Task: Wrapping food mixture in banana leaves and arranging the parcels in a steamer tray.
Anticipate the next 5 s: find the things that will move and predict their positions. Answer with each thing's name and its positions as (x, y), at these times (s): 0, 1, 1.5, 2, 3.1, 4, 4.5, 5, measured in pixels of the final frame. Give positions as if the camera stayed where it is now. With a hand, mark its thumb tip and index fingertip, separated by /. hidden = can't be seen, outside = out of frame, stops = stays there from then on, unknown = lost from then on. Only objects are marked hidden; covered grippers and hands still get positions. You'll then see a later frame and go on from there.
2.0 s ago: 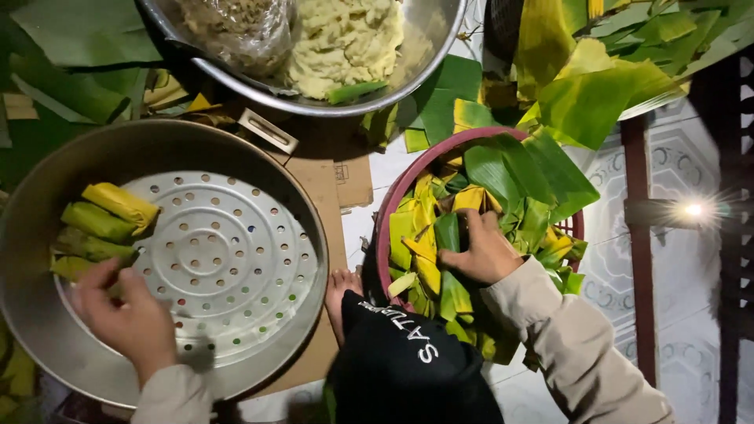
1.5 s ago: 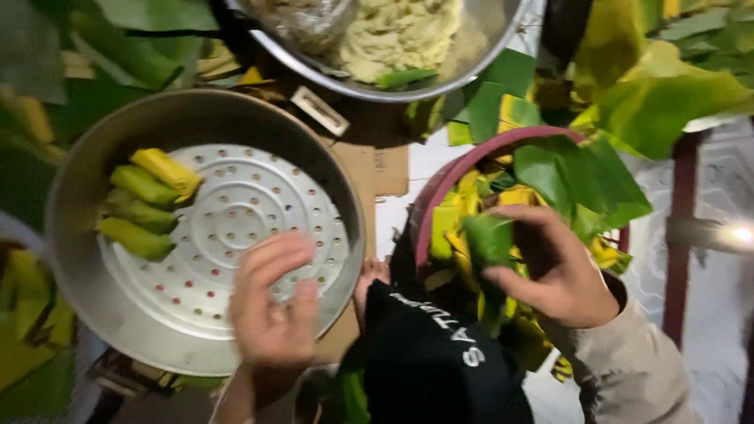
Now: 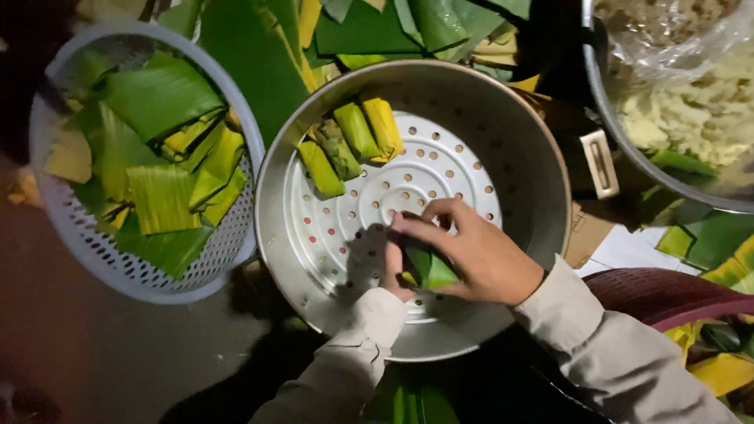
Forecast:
dark green leaf parcel: (429, 264) (302, 199) (306, 182) (305, 182) (310, 185) (305, 192) stops
yellow-green leaf parcel: hidden hidden hidden hidden (708, 341) (440, 358) (468, 412) (416, 340)
left hand: (391, 209)/(409, 213) (301, 190)/(283, 189) (303, 179)/(277, 181) (319, 194)/(286, 184) (312, 197)/(283, 177) (396, 293)/(450, 282) (451, 354)/(487, 328) (343, 287)/(382, 294)
right hand: (421, 286)/(399, 217) (565, 336)/(564, 292) (688, 386)/(673, 381) (627, 343)/(642, 340) (683, 382)/(689, 360) outside/(473, 377) outside/(431, 406) (442, 393)/(447, 334)

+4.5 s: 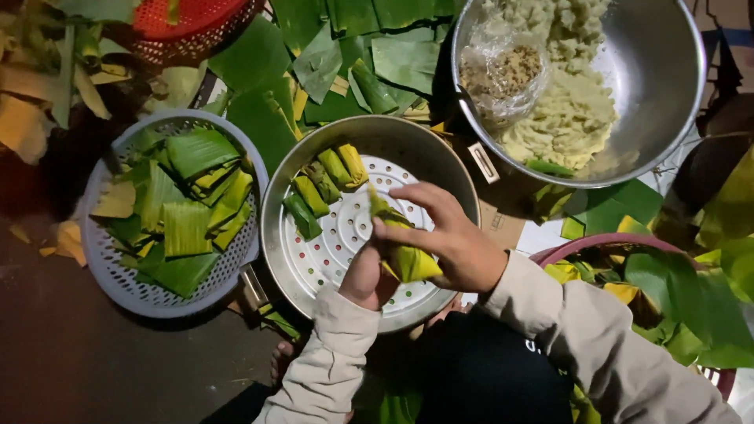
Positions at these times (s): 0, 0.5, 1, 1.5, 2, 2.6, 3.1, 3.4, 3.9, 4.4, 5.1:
yellow-green leaf parcel: (403, 245) (376, 237) (356, 219) (407, 207) (417, 205) (348, 151) (381, 155) (374, 153) (371, 153) (381, 158) (361, 149)
light green leaf parcel: (549, 279) (549, 279) (549, 279) (549, 279) (549, 279) (549, 279) (549, 279) (549, 279) (556, 268) stops
left hand: (388, 210)/(410, 205) (328, 209)/(353, 215) (302, 199)/(318, 201) (376, 189)/(396, 197) (426, 174)/(410, 190) (360, 144)/(329, 138) (387, 160)/(369, 145) (377, 150)/(353, 138) (371, 144)/(349, 141) (386, 162)/(376, 151) (355, 165)/(368, 155)
right hand: (401, 259)/(378, 229) (394, 261)/(393, 227) (391, 229)/(386, 218) (411, 222)/(422, 193) (419, 252)/(416, 204) (618, 277)/(621, 261) (569, 279)/(572, 265) (550, 277)/(568, 258) (540, 278)/(560, 261) (548, 276)/(564, 251) (546, 279)/(561, 251)

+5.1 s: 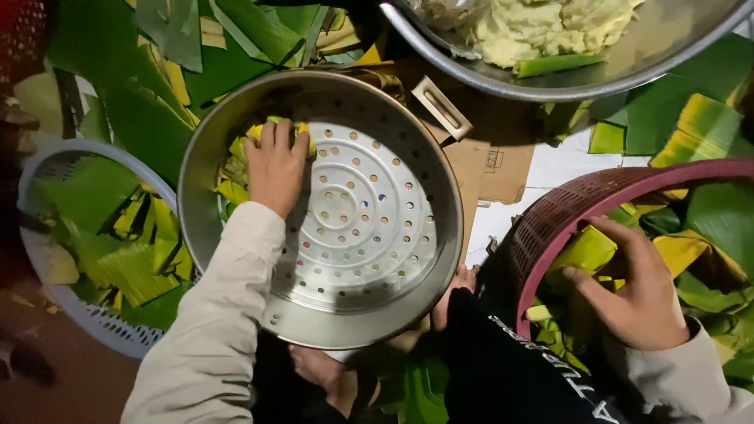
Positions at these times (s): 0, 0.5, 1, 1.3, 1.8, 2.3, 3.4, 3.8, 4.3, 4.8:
yellow-green leaf parcel: (286, 130) (286, 120) (305, 131) (305, 128) (293, 124) (290, 123) (295, 132) stops
light green leaf parcel: (583, 252) (581, 252) (584, 250) (637, 246) (313, 118) hidden (318, 118) stops
golden yellow leaf parcel: hidden hidden hidden hidden hidden hidden hidden (429, 295) (269, 245) (224, 259)
left hand: (289, 153)/(299, 134) (268, 121)/(250, 112) (274, 117)/(271, 113) (317, 120)/(274, 113) (310, 144)/(266, 113) (308, 140)/(264, 116) (326, 262)/(331, 253) (458, 330)/(421, 246) (285, 248)/(253, 256) (238, 261)/(203, 267)
right hand: (570, 271)/(591, 220) (568, 269)/(588, 218) (574, 268)/(592, 216) (640, 259)/(683, 197) (321, 135)/(309, 101) (300, 99)/(312, 105) (644, 249)/(708, 211) (428, 343)/(417, 299) (380, 270)/(370, 223) (621, 282)/(608, 254)

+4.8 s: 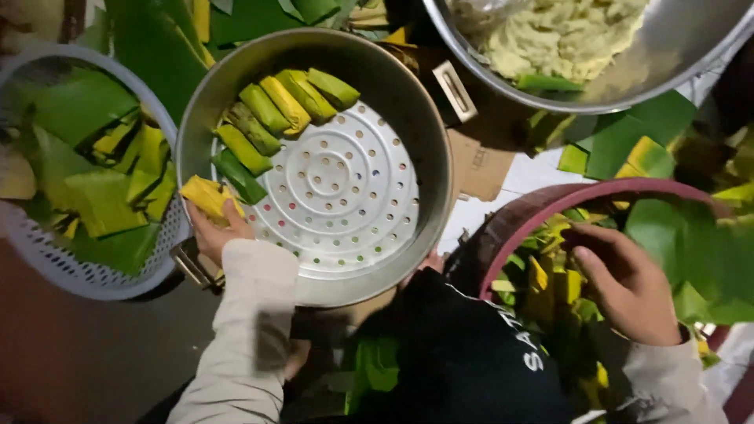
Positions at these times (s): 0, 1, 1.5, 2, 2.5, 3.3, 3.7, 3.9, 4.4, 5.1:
golden yellow leaf parcel: (211, 198) (232, 187) (234, 198) stops
yellow leaf parcel with green ends: hidden (595, 275) (391, 194) (355, 180) (333, 191) (360, 118) (374, 76) (371, 85) (365, 85) (355, 85)
left hand: (226, 202)/(188, 200) (252, 182)/(200, 170) (389, 223)/(354, 182) (351, 176)/(355, 153) (299, 165)/(322, 154) (341, 99)/(345, 109) (359, 66)/(361, 76) (359, 85)/(359, 89) (381, 129)/(385, 127) (366, 167)/(374, 161)
right hand: (579, 251)/(571, 231) (595, 299)/(599, 262) (399, 228)/(405, 178) (364, 203)/(357, 163) (352, 234)/(341, 164) (359, 139)/(375, 101) (371, 83)/(380, 92) (372, 86)/(380, 98) (351, 81)/(364, 97) (586, 257)/(576, 231)

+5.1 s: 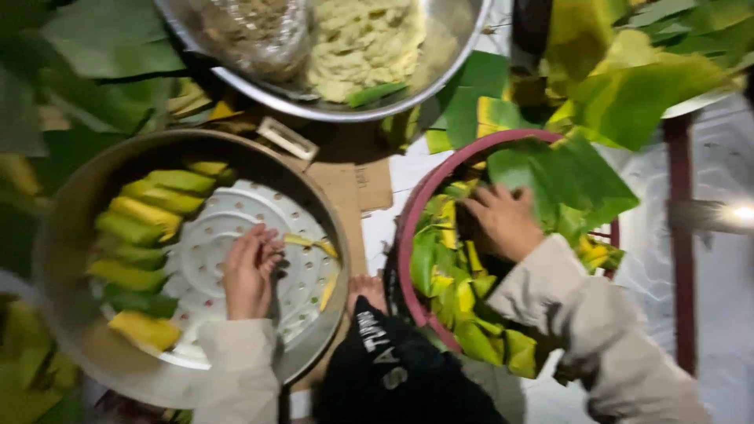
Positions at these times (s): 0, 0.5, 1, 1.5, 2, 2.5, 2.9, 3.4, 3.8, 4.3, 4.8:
olive green leaf parcel: hidden (426, 190) (263, 191) (263, 186) (262, 186) (262, 186) (262, 186) hidden hidden hidden hidden
green leaf parcel: hidden hidden hidden hidden (449, 217) (282, 234) (241, 197) (253, 192) stops
mottled green and yellow leaf parcel: hidden hidden hidden hidden hidden hidden hidden hidden hidden (394, 221) (231, 219)
left hand: (255, 238)/(262, 228) (320, 270)/(339, 250) (285, 192)/(269, 196) (280, 183)/(255, 188) (344, 272)/(338, 253) (297, 238)/(275, 222) (252, 193)/(224, 196) (273, 197)/(225, 194) (272, 197)/(219, 195) (310, 266)/(324, 239) (241, 217)/(214, 218)
right hand: (482, 221)/(463, 203) (467, 235)/(444, 201) (365, 259)/(351, 248) (451, 218)/(451, 209) (454, 239)/(462, 217) (314, 278)/(307, 262) (452, 220)/(449, 204) (432, 230)/(446, 192) (445, 243)/(461, 227) (415, 246)/(422, 212) (398, 247)/(385, 233)

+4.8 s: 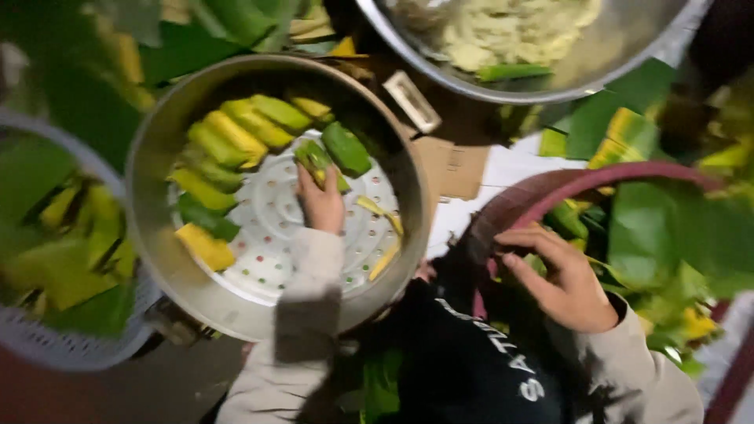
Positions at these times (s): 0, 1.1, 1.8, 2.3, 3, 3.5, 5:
short green leaf parcel: hidden (609, 221) (287, 176) (300, 167) stops
long yellow-green leaf parcel: hidden hidden hidden hidden (644, 255) outside outside
left hand: (328, 166)/(300, 158) (341, 206)/(345, 197) (312, 186)/(294, 188) (328, 183)/(281, 163) (290, 211)/(289, 198) outside outside
right hand: (507, 260)/(496, 240) (588, 237)/(602, 227) (568, 244)/(578, 223) (526, 213)/(551, 210) (644, 257)/(653, 244) unknown

